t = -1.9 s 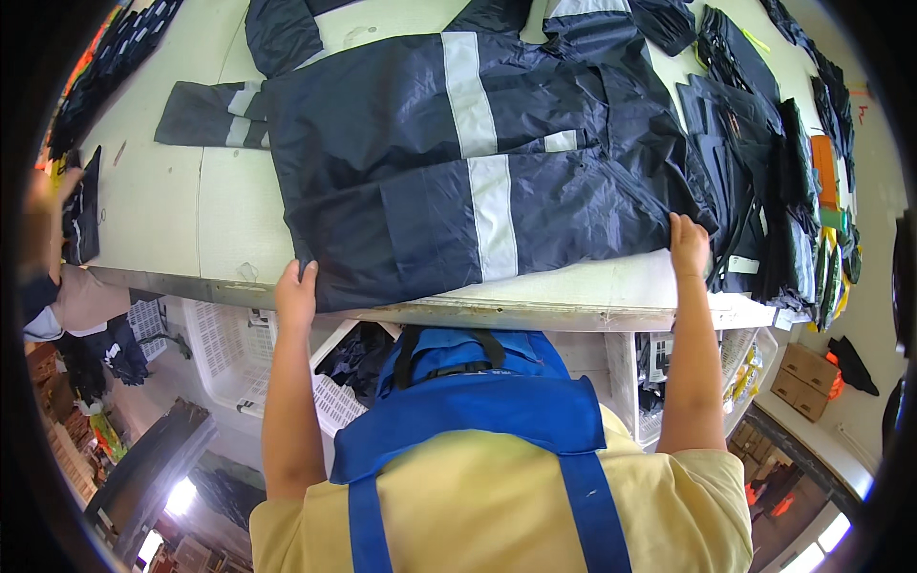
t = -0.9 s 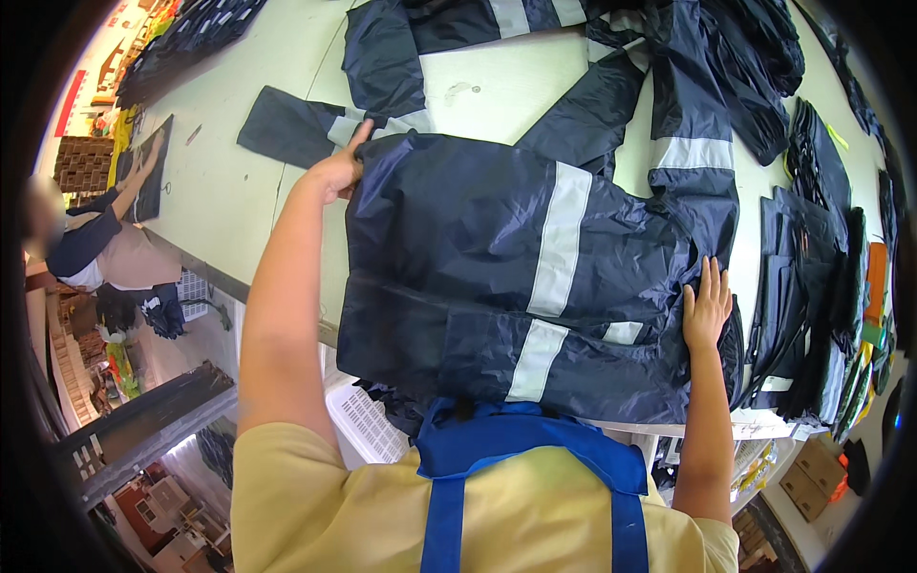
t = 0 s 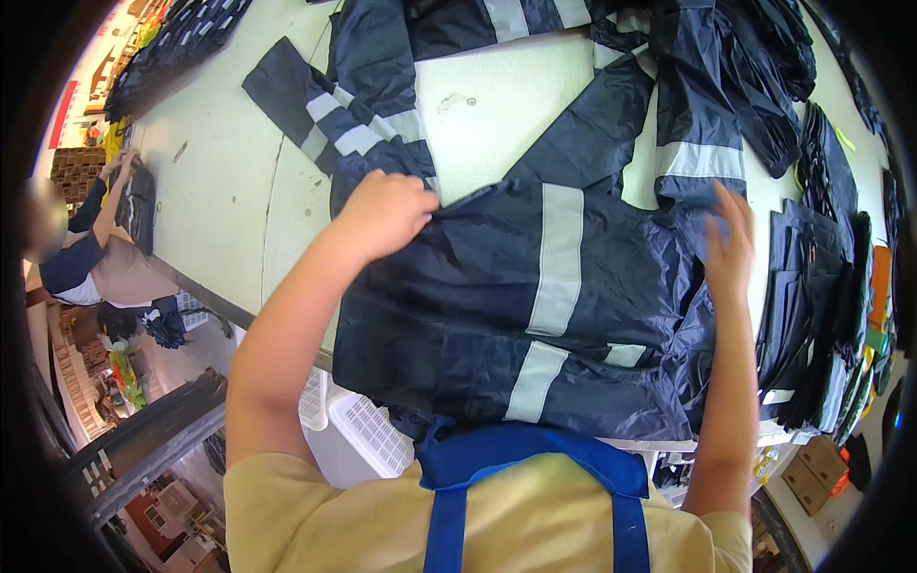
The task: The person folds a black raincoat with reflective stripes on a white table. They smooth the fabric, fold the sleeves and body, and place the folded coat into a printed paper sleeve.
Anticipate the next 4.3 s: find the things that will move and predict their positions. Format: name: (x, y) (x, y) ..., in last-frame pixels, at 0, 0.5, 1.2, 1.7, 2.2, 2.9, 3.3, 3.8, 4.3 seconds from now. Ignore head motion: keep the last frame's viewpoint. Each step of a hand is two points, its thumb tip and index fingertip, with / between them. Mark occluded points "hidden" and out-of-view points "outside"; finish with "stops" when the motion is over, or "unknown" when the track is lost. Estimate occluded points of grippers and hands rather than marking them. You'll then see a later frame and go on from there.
black raincoat jacket with reflective stripes: (530, 308) (533, 332) (531, 333) (547, 302) (550, 294) (547, 299) (555, 311) (548, 313) (549, 291)
loose black rain trousers: (337, 126) (337, 126) (458, 124) (498, 111) stops
left hand: (424, 218)/(424, 211) (423, 324)/(428, 312) (369, 62)/(352, 35) (652, 280)/(675, 255) (651, 280)/(678, 231) (377, 237)/(326, 223) (362, 201)/(374, 192) (365, 216)/(375, 218) (375, 171)/(385, 171)
right hand: (711, 224)/(709, 189) outside (608, 279)/(601, 227) (734, 121)/(765, 133) (840, 187)/(836, 162) (726, 336)/(728, 313) (733, 327)/(733, 312) (698, 246)/(700, 242) (694, 213)/(696, 215)

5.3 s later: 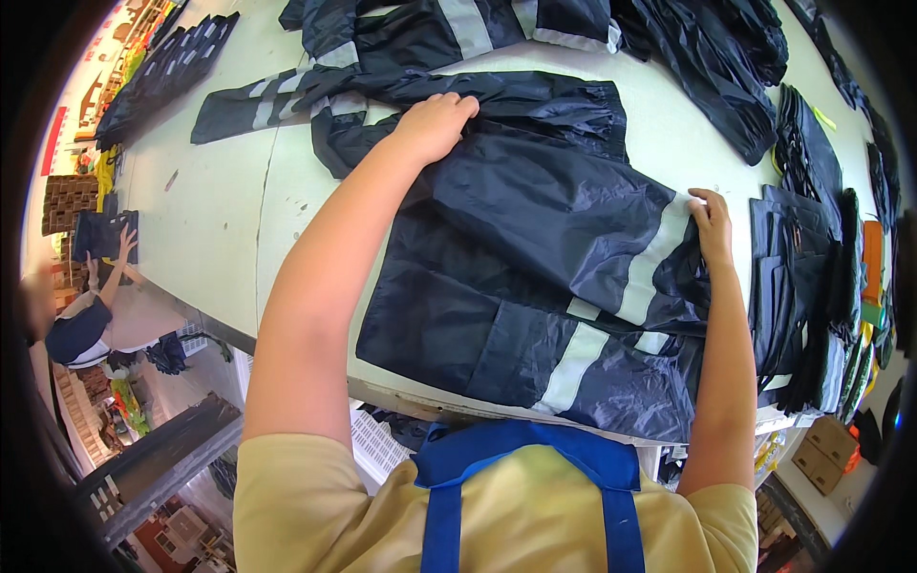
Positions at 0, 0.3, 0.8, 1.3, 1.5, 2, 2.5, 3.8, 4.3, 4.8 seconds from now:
black raincoat jacket with reflective stripes: (545, 279) (538, 294) (550, 357) (574, 354) (580, 350) (577, 344) (573, 360) (643, 367) (677, 367) (676, 370)
left hand: (454, 133)/(468, 112) (425, 143)/(430, 132) (422, 362)/(414, 334) (449, 332)/(456, 292) (454, 333)/(460, 294) (476, 338)/(481, 297) (435, 317)/(429, 287) (550, 370)/(555, 327) (524, 364)/(540, 328) (528, 364)/(544, 328)
right hand: (691, 201)/(696, 192) (711, 244)/(720, 235) (619, 425)/(620, 423) (723, 374)/(721, 341) (750, 357)/(754, 337) (741, 352)/(739, 346) (562, 386)/(583, 348) (641, 344)/(645, 323) (821, 370)/(808, 379) (805, 414)/(799, 414)

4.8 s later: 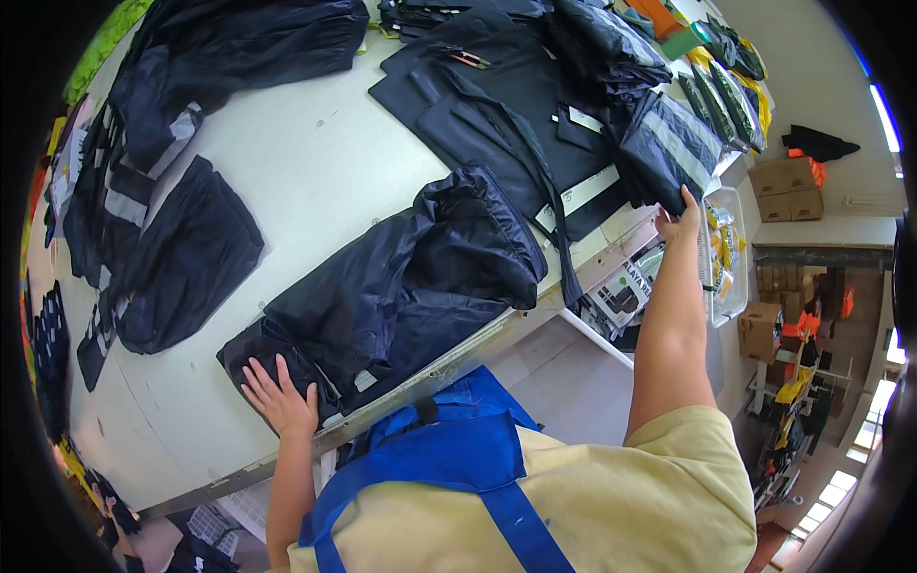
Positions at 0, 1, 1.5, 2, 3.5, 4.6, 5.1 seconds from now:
black raincoat jacket with reflective stripes: (384, 301) (405, 306) (389, 302) (436, 259) (342, 328) (330, 344) (319, 313)
folded black rain trousers with two stripes: (671, 150) (290, 365) (300, 366) (292, 358) hidden hidden hidden
left hand: (309, 386)/(276, 357) (251, 412)/(220, 383) (317, 388)/(282, 358) (380, 358)/(377, 315) (309, 419)/(309, 413) (301, 388)/(278, 378) (343, 367)/(341, 351)
right hand: (683, 182)/(679, 187) (320, 297)/(314, 264) (343, 357)/(316, 322) (501, 209)/(494, 190) (383, 371)/(358, 345) (374, 326)/(396, 302) (354, 302)/(342, 261)

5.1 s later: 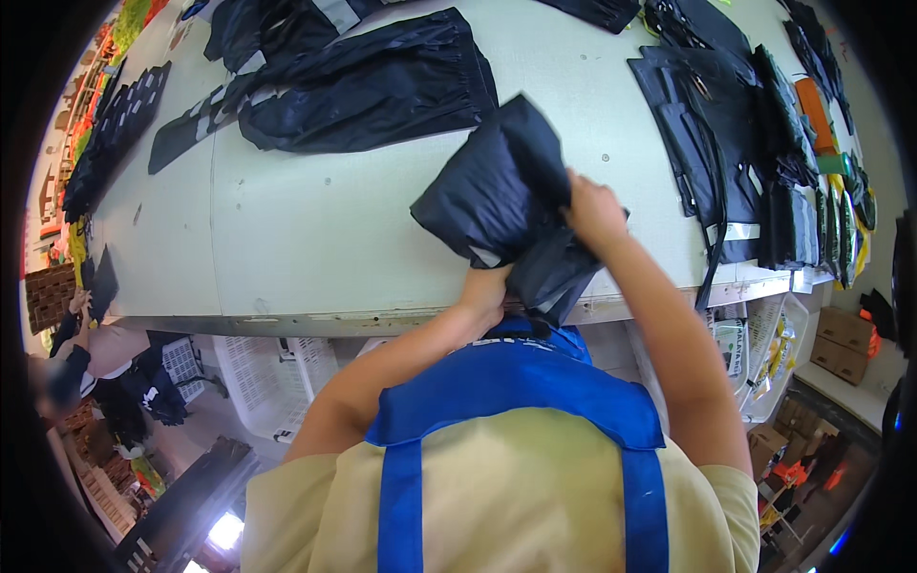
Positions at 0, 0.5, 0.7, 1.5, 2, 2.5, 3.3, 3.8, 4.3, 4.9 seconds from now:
black raincoat jacket with reflective stripes: (513, 201) (519, 221) (528, 229) (657, 273) (674, 278) (661, 260) (664, 260) (650, 256) (605, 288) (601, 304)
black fabric storage pouch: hidden hidden hidden (683, 121) (607, 116) (496, 174) (515, 170) (514, 184) (513, 166) (597, 147)
white printed paper sheet: hidden hidden hidden (736, 230) (654, 192) (560, 265) (556, 263) (544, 276) (519, 263) (546, 187)
left hand: (523, 256)/(519, 243) (528, 276)/(520, 258) (534, 284)/(536, 271) (654, 170)/(654, 172) (570, 163)/(567, 163) (484, 261)/(455, 244) (495, 250)/(459, 226) (486, 273)/(449, 239) (499, 236)/(517, 210) (566, 288)/(587, 258)
right hand: (565, 207)/(572, 169) (519, 312)/(570, 220) (529, 305)/(573, 233) (638, 313)/(678, 283) (654, 317)/(689, 285) (654, 300)/(678, 260) (655, 283)/(670, 259) (643, 283)/(661, 259) (644, 327)/(635, 274) (600, 268)/(610, 227)

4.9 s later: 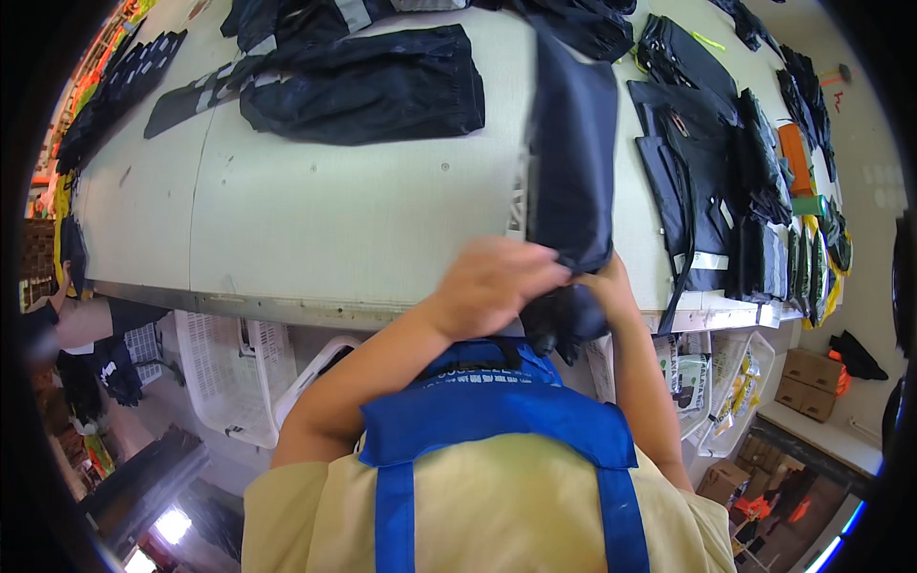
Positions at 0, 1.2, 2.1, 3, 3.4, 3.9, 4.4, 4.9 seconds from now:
black raincoat jacket with reflective stripes: (563, 312) (517, 296) (519, 294) (489, 263) (473, 247) (493, 173) hidden hidden
black fabric storage pouch: (570, 158) (534, 198) (533, 198) (540, 206) (526, 251) (531, 212) (551, 247) (555, 250)
left hand: (529, 289)/(552, 257) (510, 279)/(493, 219) (517, 287)/(497, 239) (469, 212)/(463, 203) (430, 239)/(432, 233) (482, 223)/(460, 172) (511, 333)/(534, 306) (514, 275)/(525, 269)
right hand: (565, 276)/(577, 240) (546, 252)/(542, 225) (518, 251)/(524, 225) (586, 248)/(581, 251) (537, 243)/(539, 220) (558, 191)/(565, 178) (603, 316)/(610, 304) (577, 268)/(574, 267)

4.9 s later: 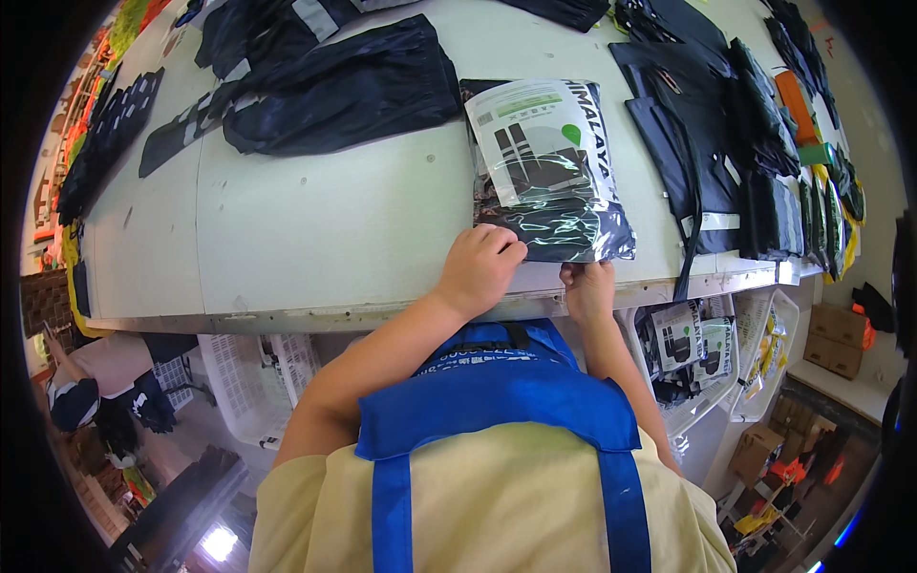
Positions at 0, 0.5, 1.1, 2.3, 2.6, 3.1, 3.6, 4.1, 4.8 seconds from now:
black raincoat jacket with reflective stripes: hidden hidden hidden hidden hidden (496, 214) (507, 234) hidden hidden
black fabric storage pouch: (552, 229) (558, 229) (555, 232) (530, 259) (530, 249) (535, 257) (539, 259) (542, 266) (534, 243)
left hand: (513, 259)/(522, 252) (526, 264)/(533, 254) (528, 280)/(531, 264) (462, 232)/(462, 221) (494, 218)/(468, 199) (499, 224)/(497, 216) (479, 250)/(476, 248) (470, 188)/(466, 174) (446, 266)/(438, 257)
right hand: (580, 244)/(577, 243) (575, 250)/(571, 245) (539, 268)/(538, 256) (518, 197)/(524, 171) (509, 186)/(509, 161) (505, 211)/(510, 161) (517, 219)/(520, 172) (499, 211)/(502, 183) (463, 303)/(452, 249)

